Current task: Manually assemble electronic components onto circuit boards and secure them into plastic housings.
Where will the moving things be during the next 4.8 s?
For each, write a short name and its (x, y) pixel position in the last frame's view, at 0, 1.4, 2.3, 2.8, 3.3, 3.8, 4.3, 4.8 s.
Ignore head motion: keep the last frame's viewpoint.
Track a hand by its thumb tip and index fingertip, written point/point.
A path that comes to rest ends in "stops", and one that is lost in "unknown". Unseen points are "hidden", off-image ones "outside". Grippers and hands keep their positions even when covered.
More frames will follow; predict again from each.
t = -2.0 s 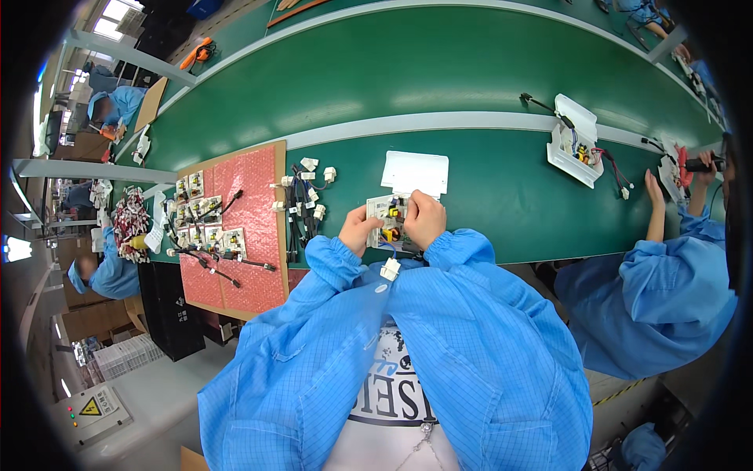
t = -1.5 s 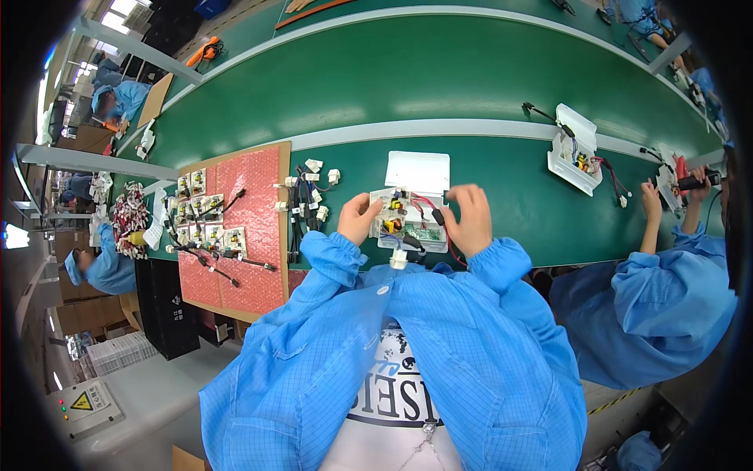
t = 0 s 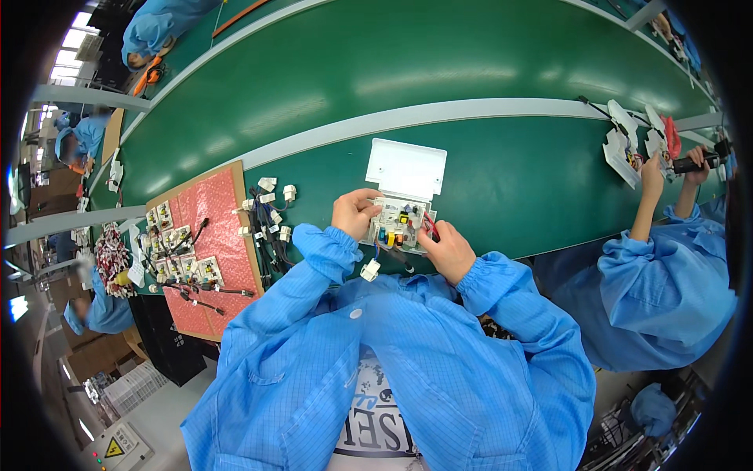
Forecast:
left hand: (377, 208)/(380, 196) (385, 248)/(397, 215) (393, 212)/(383, 201) (377, 244)/(390, 236) (377, 245)/(388, 224) (397, 218)/(374, 206) (395, 216)/(374, 204) (381, 218)/(377, 203)
right hand: (431, 247)/(424, 234) (428, 251)/(422, 232) (435, 256)/(420, 225) (436, 256)/(421, 224) (439, 257)/(425, 226) (438, 256)/(424, 226) (429, 247)/(414, 219) (404, 245)/(390, 224)

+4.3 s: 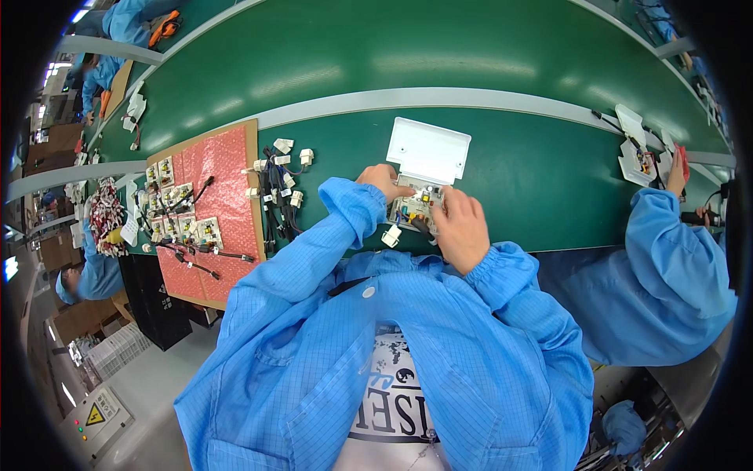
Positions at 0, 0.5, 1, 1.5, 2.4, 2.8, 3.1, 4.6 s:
white hinged plastic housing: (424, 178) (423, 178) (423, 177) (471, 155) (576, 120) stops
circuit board with black cable: (418, 206) (412, 204) (414, 204) (470, 177) (572, 147) stops
circuit board with black cable: (184, 197) (184, 197) (184, 197) (184, 197) (184, 197) (184, 197) (184, 197) (336, 164)
left hand: (412, 193)/(391, 179) (397, 193)/(394, 178) (385, 202)/(388, 175) (403, 192)/(405, 169) (277, 205)/(258, 197) (305, 191)/(268, 175) (288, 184)/(251, 176) (236, 220)/(240, 211)
right hand: (445, 228)/(435, 198) (419, 223)/(408, 200) (438, 235)/(427, 209) (498, 202)/(500, 196) (496, 158)/(495, 162) (423, 215)/(422, 218) (421, 210)/(418, 213) (352, 159)/(328, 164)

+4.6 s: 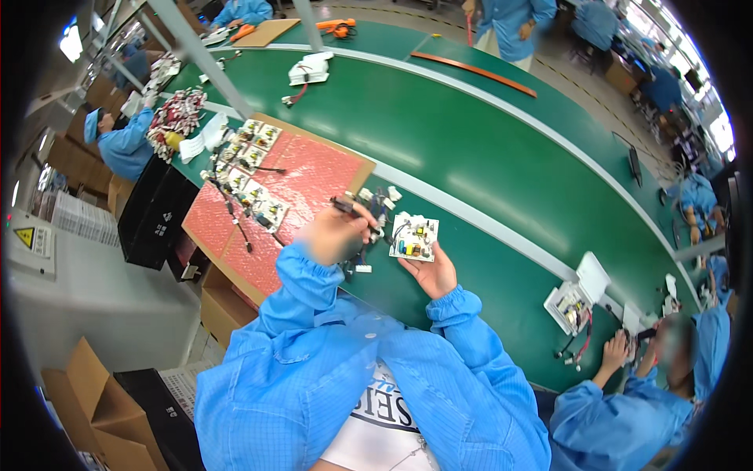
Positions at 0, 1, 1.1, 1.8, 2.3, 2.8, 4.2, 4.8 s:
white hinged plastic housing: (311, 69) (311, 69) (311, 69) (327, 65) (401, 114) (454, 265) (444, 266) (444, 266)
circuit board with black cable: (414, 237) (340, 222) (337, 215) (328, 240) (322, 223) (405, 264) (404, 289) (409, 282)
left hand: (364, 224)/(369, 220) (307, 197)/(337, 185) (308, 189)/(334, 180) (305, 210)/(336, 206) (278, 189)/(323, 179) (401, 234)/(432, 250) (427, 270)/(434, 278) (421, 271)/(424, 268)
right hand: (438, 241)/(417, 234) (390, 187)/(389, 198) (380, 159)/(382, 168) (335, 72)/(339, 73) (437, 136)/(445, 136) (459, 283)/(461, 287) (440, 293)/(441, 297) (450, 287)/(452, 289)

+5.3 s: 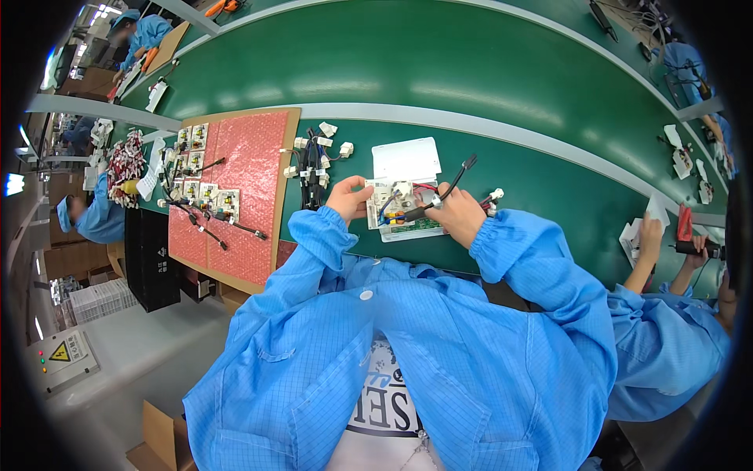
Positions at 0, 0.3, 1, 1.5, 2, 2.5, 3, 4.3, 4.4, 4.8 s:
white hinged plastic housing: (407, 186) (416, 189) (429, 186) stops
circuit board with black cable: (395, 203) (403, 208) (424, 211) (424, 211) (424, 211) (426, 212) (426, 215) (417, 216) stops
left hand: (372, 187)/(371, 188) (382, 197)/(380, 195) (404, 197)/(407, 187) (398, 198)/(407, 187) (394, 231)/(414, 185) (399, 231)/(419, 210) (401, 229)/(416, 212) (420, 203)/(408, 194) (413, 207)/(403, 196) (407, 210)/(402, 197)
right hand: (444, 219)/(423, 205) (434, 218)/(434, 213) (457, 241)/(448, 224) (457, 238)/(447, 220) (456, 237)/(450, 220) (456, 238)/(452, 228) (459, 242)/(447, 216) (429, 231)/(422, 215) (430, 232)/(422, 213) (425, 224)/(424, 213)

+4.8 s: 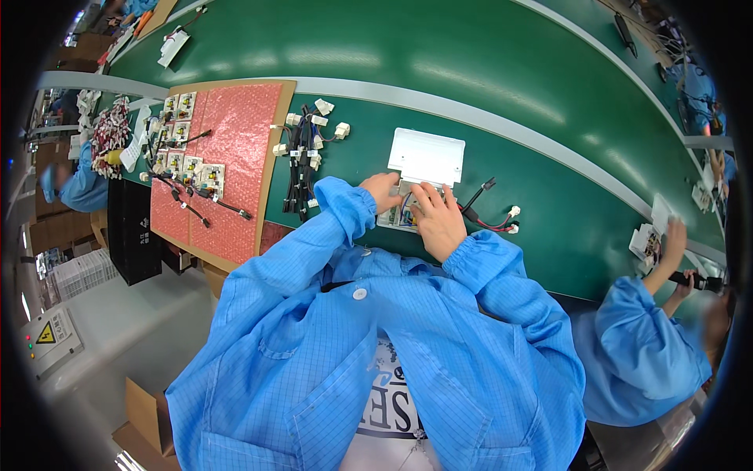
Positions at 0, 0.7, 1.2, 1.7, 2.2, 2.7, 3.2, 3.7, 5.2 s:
white hinged plastic housing: (424, 179) (427, 184) (555, 174) (652, 242) stops
circuit board with black cable: (411, 207) (424, 208) (548, 191) (601, 203) stops
white hinged plastic housing: (173, 47) (173, 47) (173, 47) (173, 47) hidden hidden hidden hidden (235, 29)
circuit board with black cable: (186, 105) (186, 105) (186, 105) (186, 105) (186, 105) (186, 105) (186, 105) (186, 105) (145, 109)
left hand: (400, 198)/(396, 184) (410, 189)/(397, 181) (392, 192)/(391, 185) (352, 209)/(354, 192) (341, 462)/(330, 470) outside (187, 435)/(205, 445) (108, 290)/(149, 230) (139, 147)/(152, 138)
right hand: (419, 218)/(419, 205) (447, 238)/(455, 225) (566, 213)/(557, 212) (569, 217)/(568, 217) (470, 180)/(471, 174) (472, 181)/(473, 177) (472, 176)/(472, 173) (422, 160)/(424, 155) (289, 31)/(291, 28)

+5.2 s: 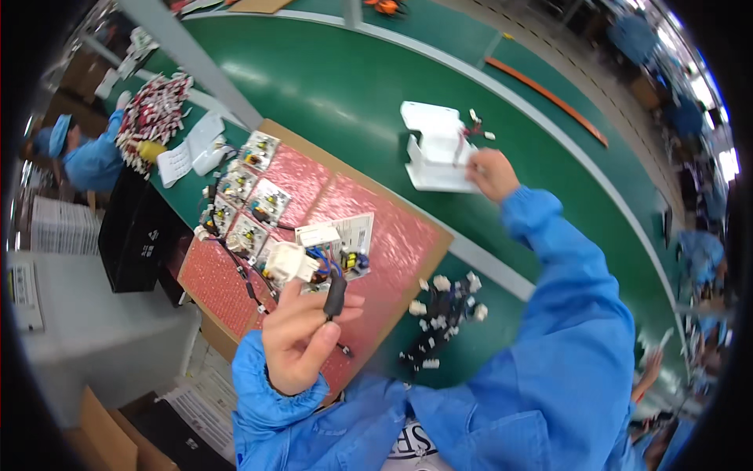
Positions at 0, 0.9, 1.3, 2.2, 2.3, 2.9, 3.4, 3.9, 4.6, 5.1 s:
white hinged plastic housing: (438, 147) (558, 397) stops
circuit board with black cable: (339, 246) (521, 402) (492, 408) (491, 378) (491, 380) (491, 380) (493, 385) (494, 387) (496, 387) (503, 383)
left hand: (336, 329)/(351, 313) (464, 427)/(469, 422) (488, 391)/(505, 380) (486, 377)/(494, 364) (484, 382)/(493, 366) (480, 385)/(492, 367) (478, 393)/(493, 371) (478, 392)/(492, 374) (487, 395)/(503, 368) (497, 376)/(498, 372)
right hand: (470, 175)/(473, 173) (534, 398)/(532, 387) (537, 384)/(539, 372) (512, 377)/(508, 378) (511, 377)/(507, 379) (509, 380)/(506, 381) (508, 383)/(508, 381) (510, 384)/(508, 381) (505, 381)/(507, 382) (517, 380)/(523, 374)

